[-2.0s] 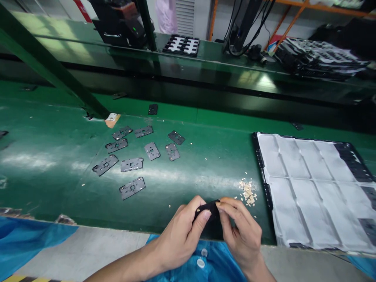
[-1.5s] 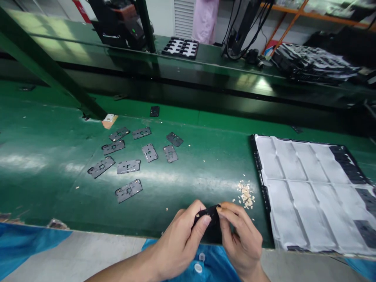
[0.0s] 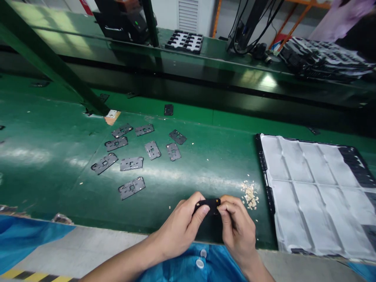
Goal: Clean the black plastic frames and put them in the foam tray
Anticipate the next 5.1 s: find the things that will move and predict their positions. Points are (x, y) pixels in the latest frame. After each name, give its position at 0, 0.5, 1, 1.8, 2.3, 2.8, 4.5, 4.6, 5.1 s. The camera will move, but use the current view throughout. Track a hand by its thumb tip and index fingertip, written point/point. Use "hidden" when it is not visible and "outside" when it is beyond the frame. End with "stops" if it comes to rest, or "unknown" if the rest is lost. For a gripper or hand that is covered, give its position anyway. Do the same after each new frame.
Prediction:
black plastic frame: (209, 206) (207, 206) (207, 210) (243, 195) (237, 195) (216, 197) (175, 192) (149, 173) (12, 131)
black plastic frame: hidden hidden hidden hidden hidden (333, 214) (165, 213) (142, 190) outside
left hand: (207, 205)/(202, 217) (199, 201)/(197, 216) (196, 201)/(194, 217) unknown
right hand: (226, 208)/(219, 211) (215, 209)/(211, 211) (214, 214)/(209, 213) (258, 199)/(246, 202) (248, 202)/(241, 196) (236, 201)/(229, 191) unknown

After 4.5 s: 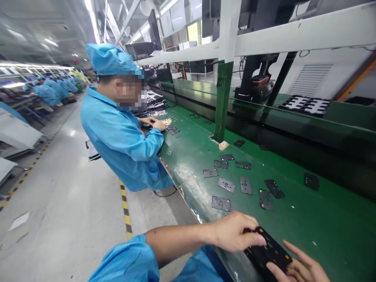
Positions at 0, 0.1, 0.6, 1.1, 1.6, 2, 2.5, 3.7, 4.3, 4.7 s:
black plastic frame: (273, 248) (248, 207) (187, 138) (195, 140) outside outside outside outside outside outside
black plastic frame: (260, 259) (245, 218) (185, 141) (188, 143) (191, 145) stops
left hand: (270, 244)/(258, 243) (246, 203)/(236, 205) (191, 135)/(187, 136) (198, 138)/(196, 139) outside outside outside outside outside outside

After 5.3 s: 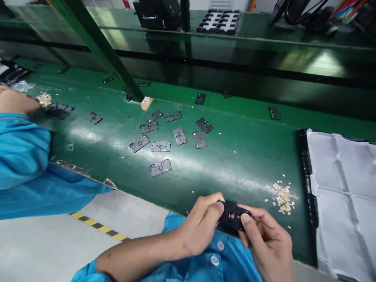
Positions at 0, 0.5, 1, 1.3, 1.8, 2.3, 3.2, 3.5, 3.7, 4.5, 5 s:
black plastic frame: (234, 216) (233, 212) (232, 177) (232, 157) (230, 157) (226, 172) (219, 171) stops
left hand: (222, 202)/(217, 219) (223, 197)/(217, 213) (226, 170)/(216, 179) (224, 153)/(213, 158) (219, 133)/(220, 133) (245, 137)/(250, 139) (222, 128)/(229, 132) (197, 139)/(206, 133) (200, 136)/(207, 132) (201, 130)/(205, 126) (202, 130)/(204, 124)
right hand: (242, 214)/(236, 209) (245, 210)/(236, 210) (251, 191)/(250, 179) (248, 199)/(247, 190) (245, 163)/(239, 151) (238, 179)/(229, 171) (249, 168)/(243, 154) (248, 165)/(244, 150) (266, 173)/(264, 160) (259, 193)/(254, 189) (235, 160)/(232, 147)

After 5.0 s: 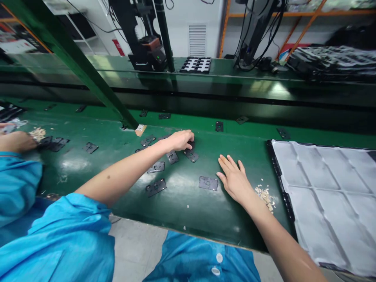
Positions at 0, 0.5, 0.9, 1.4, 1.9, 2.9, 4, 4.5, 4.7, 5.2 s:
black plastic frame: (191, 143) (198, 142) (250, 199) (242, 214) (237, 216) (237, 214) (252, 215) (263, 211) (278, 208) (288, 205)
left hand: (191, 148)/(192, 143) (203, 148)/(200, 147) (231, 211)/(236, 209) (221, 200)/(230, 198) (221, 199)/(230, 213) (222, 202)/(231, 213) (227, 200)/(237, 212) (231, 208)/(242, 211) (243, 215)/(247, 207) (256, 207)/(248, 218)
right hand: (221, 171)/(217, 160) (262, 185)/(260, 187) (233, 208)/(225, 205) (234, 217)/(231, 221) (233, 220)/(231, 227) (234, 221)/(237, 235) (240, 220)/(237, 226) (248, 218)/(246, 225) (264, 213)/(262, 222) (271, 203)/(261, 209)

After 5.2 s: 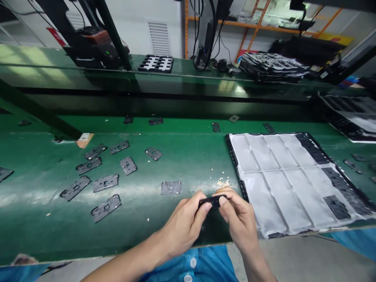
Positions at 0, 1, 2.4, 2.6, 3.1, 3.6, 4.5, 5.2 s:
black plastic frame: (213, 201) (208, 203) (194, 204) (193, 204) (190, 209) (186, 211) (189, 217) (186, 221)
left hand: (209, 203)/(204, 216) (203, 205)/(198, 216) (185, 198)/(187, 211) (183, 198)/(187, 211) (179, 201)/(187, 214) (174, 201)/(177, 216) (177, 211)/(184, 225) (176, 211)/(179, 230)
right hand: (222, 196)/(214, 204) (216, 198)/(209, 206) (202, 205)/(196, 199) (203, 206)/(197, 199) (199, 211)/(193, 200) (196, 217)/(189, 201) (197, 207)/(196, 210) (195, 214)/(192, 215)

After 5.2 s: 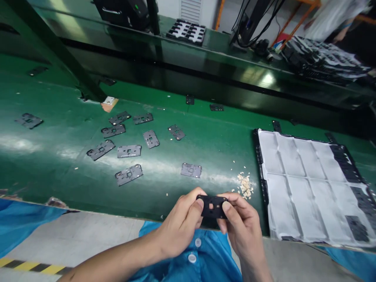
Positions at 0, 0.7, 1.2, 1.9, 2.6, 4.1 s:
black plastic frame: (212, 207) (206, 209) (190, 187) (193, 176) (193, 159) (198, 157)
left hand: (204, 195)/(204, 213) (197, 196)/(199, 214) (182, 183)/(178, 193) (190, 180)/(195, 168) (191, 160)/(194, 152) (195, 164)/(193, 162)
right hand: (222, 202)/(217, 202) (216, 203)/(212, 206) (199, 192)/(198, 181) (203, 184)/(199, 178) (200, 185)/(195, 178) (230, 167)/(223, 165)

